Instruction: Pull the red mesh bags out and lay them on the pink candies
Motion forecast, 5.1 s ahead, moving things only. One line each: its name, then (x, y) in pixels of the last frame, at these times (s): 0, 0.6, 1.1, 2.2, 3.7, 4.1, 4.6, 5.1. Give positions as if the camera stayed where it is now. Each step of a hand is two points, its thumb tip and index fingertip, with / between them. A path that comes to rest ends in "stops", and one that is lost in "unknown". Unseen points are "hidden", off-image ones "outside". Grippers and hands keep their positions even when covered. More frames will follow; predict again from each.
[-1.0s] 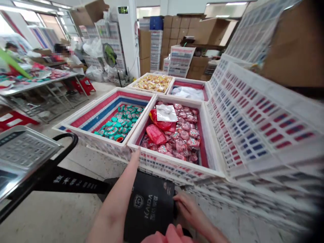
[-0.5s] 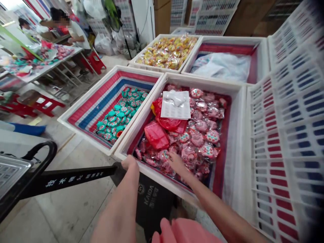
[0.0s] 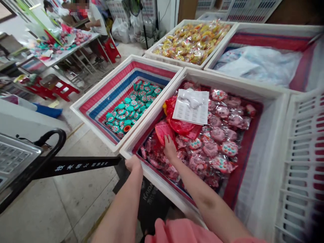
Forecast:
red plastic bag: (165, 134) (183, 141) hidden (180, 149) (188, 152) (185, 157) (178, 159) (178, 159)
right hand: (167, 147)/(165, 136) (194, 145)/(193, 141) unknown

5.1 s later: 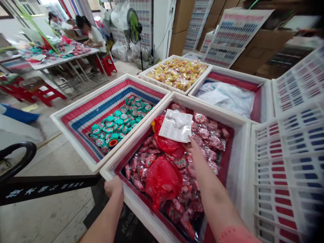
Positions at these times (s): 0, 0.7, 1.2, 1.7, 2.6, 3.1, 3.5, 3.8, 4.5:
white label sheet with small packet: (176, 126) (205, 146) (209, 149) stops
red bag with dotted sheets: (169, 142) (169, 142) (169, 142) (177, 137) (166, 182) (158, 181) (158, 178) (158, 175) (158, 175)
right hand: (187, 136)/(187, 136) (213, 161)/(214, 159) (193, 148)/(193, 146) (184, 144)/(184, 142) (178, 178)/(176, 173) (169, 180)/(168, 175) (170, 172)/(169, 165) unknown

